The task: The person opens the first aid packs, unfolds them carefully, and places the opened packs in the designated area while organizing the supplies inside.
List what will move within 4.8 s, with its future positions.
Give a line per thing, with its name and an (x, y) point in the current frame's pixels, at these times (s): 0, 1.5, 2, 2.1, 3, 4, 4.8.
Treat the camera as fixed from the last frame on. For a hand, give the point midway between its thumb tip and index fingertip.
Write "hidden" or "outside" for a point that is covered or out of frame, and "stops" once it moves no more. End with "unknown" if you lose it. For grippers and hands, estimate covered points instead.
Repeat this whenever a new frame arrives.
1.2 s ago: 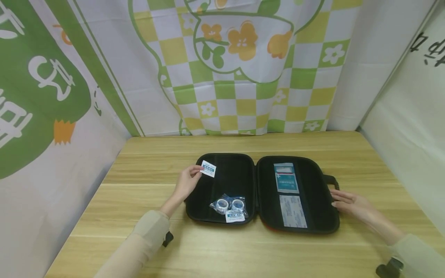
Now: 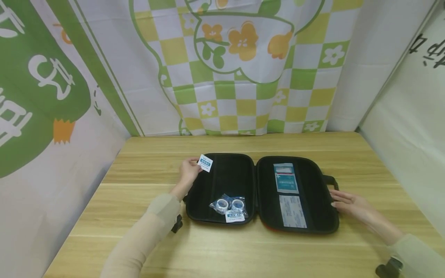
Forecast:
white and blue alcohol wipe packet: (205, 163) (216, 166) (217, 166) (218, 167) (224, 168) stops
left hand: (203, 164) (215, 167) (216, 169) (217, 170) (219, 171) (213, 170) (225, 190)

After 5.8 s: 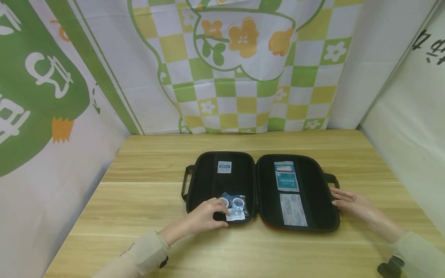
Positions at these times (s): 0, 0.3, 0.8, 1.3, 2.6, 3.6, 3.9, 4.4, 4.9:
white and blue alcohol wipe packet: (236, 215) (236, 215) (237, 214) (236, 214) (226, 198) (210, 180) (206, 174) (203, 170) (205, 171)
left hand: (232, 219) (232, 221) (233, 221) (232, 217) (220, 196) (207, 176) (203, 169) (201, 164) (201, 165)

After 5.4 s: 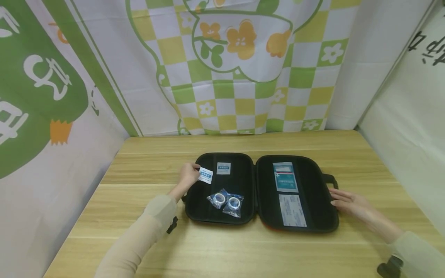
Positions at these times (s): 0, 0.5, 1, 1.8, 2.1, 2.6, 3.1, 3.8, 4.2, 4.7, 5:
white and blue alcohol wipe packet: (205, 175) (210, 177) (211, 177) (216, 179) (219, 182) stops
left hand: (201, 170) (207, 173) (208, 172) (212, 175) (215, 179) (216, 180) (217, 180) (215, 177) (214, 178) (218, 186) (220, 192)

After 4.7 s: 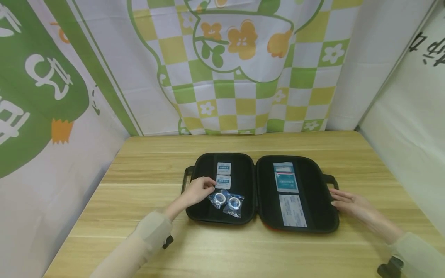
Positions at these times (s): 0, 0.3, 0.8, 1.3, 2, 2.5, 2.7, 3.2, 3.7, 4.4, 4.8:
tape roll in clear wrapper: (220, 198) (220, 198) (220, 199) (219, 198) (217, 197) (210, 192) (208, 191) (199, 189) (196, 190) (202, 192) (206, 193)
left hand: (218, 186) (220, 192) (223, 200) (225, 202) (221, 199) (215, 196) (212, 195) (204, 193) (201, 194) (207, 196) (210, 198)

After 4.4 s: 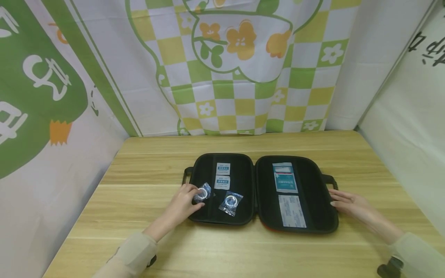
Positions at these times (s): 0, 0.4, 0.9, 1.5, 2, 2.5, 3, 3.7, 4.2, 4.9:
tape roll in clear wrapper: (202, 193) (205, 194) (207, 196) (210, 198) (215, 198) (220, 199) (223, 199) stops
left hand: (206, 197) (209, 198) (207, 198) (208, 197) (211, 198) (214, 197) (216, 196) (217, 190) (214, 189) (216, 182)

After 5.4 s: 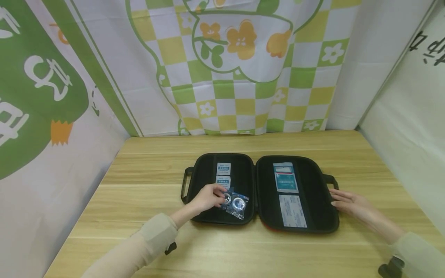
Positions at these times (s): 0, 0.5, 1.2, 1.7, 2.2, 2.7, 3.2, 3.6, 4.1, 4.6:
tape roll in clear wrapper: (238, 204) (239, 205) (239, 204) (234, 199) (223, 194) (210, 190) (199, 189) (197, 189) (201, 191) (203, 194)
left hand: (229, 196) (235, 202) (235, 202) (230, 199) (219, 193) (206, 191) (197, 190) (194, 190) (198, 192) (200, 193)

